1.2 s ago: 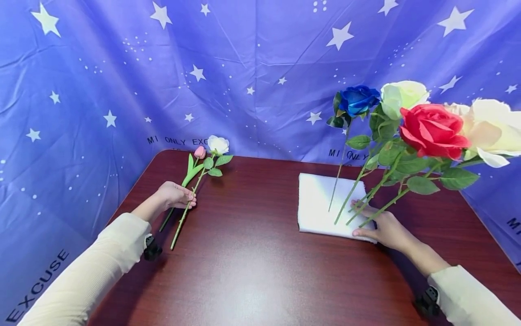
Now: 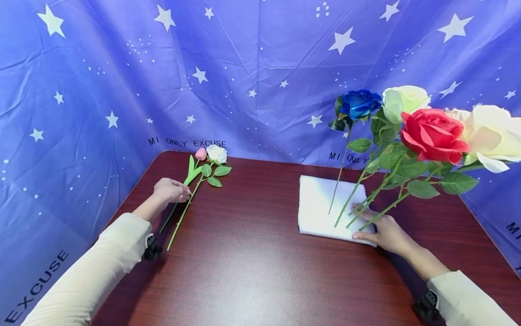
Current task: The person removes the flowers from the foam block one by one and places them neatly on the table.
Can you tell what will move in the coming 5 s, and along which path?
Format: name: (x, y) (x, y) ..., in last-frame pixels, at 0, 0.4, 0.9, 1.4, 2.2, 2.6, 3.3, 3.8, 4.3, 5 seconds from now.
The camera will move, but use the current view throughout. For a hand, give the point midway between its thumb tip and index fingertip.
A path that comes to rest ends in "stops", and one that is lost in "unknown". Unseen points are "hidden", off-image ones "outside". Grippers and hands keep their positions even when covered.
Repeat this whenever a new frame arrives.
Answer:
blue rose: (348, 136) (348, 136) (348, 136) (348, 136) (352, 137) (354, 136) (346, 137) (337, 138) (332, 141) (332, 143)
left hand: (190, 192) (208, 183) (258, 176) (306, 175) (346, 183) (350, 182) (346, 183) (343, 184) (340, 182) (338, 184)

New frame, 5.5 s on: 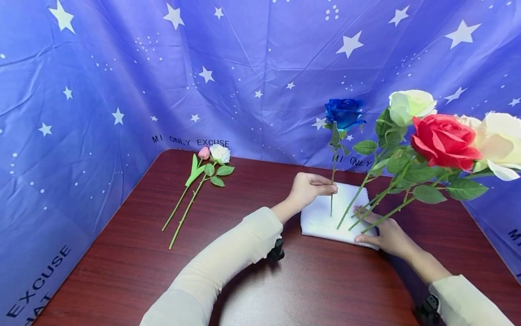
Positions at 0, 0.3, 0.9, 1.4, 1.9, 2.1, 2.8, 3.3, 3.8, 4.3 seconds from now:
blue rose: (338, 144) (327, 143) (320, 143) (324, 142) (320, 141) (320, 141) (317, 130) (303, 131) (286, 138) (266, 147)
left hand: (341, 186) (337, 183) (337, 181) (337, 181) (335, 180) (336, 179) (331, 168) (312, 169) (291, 173) (269, 179)

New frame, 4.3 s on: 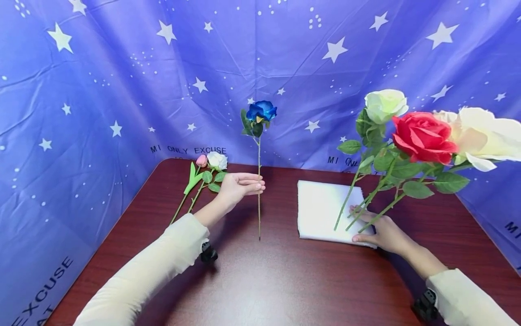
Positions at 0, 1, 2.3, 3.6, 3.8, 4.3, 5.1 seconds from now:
blue rose: (260, 151) (234, 175) (224, 186) stops
left hand: (265, 182) (231, 200) (217, 203) (306, 183) (323, 182) (356, 188) (358, 184)

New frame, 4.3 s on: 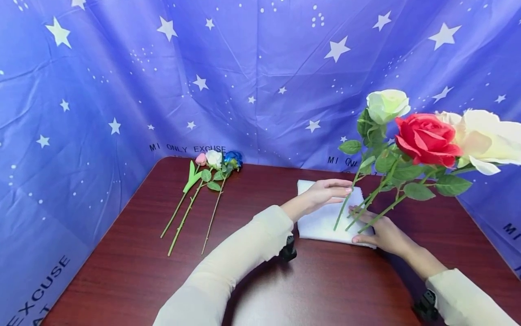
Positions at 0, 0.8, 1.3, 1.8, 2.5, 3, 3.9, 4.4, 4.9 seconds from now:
pale green rose: (368, 149) (359, 150) (342, 149) (330, 150) (328, 148) (319, 147) (301, 151) (295, 167) (290, 183)
left hand: (356, 188) (359, 185) (348, 185) (341, 182) (338, 183) (335, 177) (313, 180) (300, 196) (289, 210)

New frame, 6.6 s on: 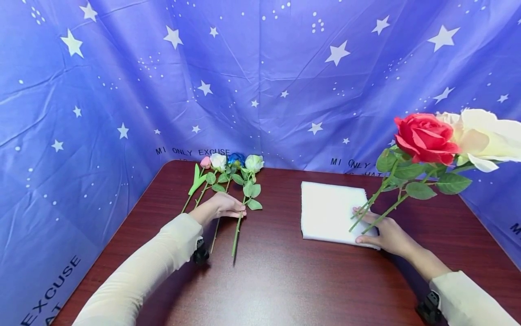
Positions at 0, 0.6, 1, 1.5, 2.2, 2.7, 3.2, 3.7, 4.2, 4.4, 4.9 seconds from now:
red rose: (399, 162) (399, 162) (399, 162) (399, 162) (399, 162) (399, 162) (399, 162) (397, 160) (372, 153) (360, 152) (352, 150)
left hand: (248, 209) (240, 208) (240, 206) (267, 196) (334, 191) (365, 195) (379, 204) (380, 201) (369, 195) (363, 194) (357, 191)

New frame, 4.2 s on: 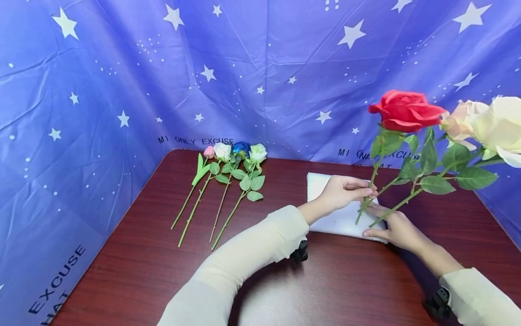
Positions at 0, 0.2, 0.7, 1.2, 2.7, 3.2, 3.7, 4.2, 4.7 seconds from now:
red rose: (385, 145) (371, 144) (363, 142) (350, 141) (331, 129) (312, 145) (291, 160) (275, 176) (269, 179)
left hand: (379, 190) (373, 188) (367, 185) (362, 181) (347, 167) (314, 178) (292, 190) (277, 200) (271, 201)

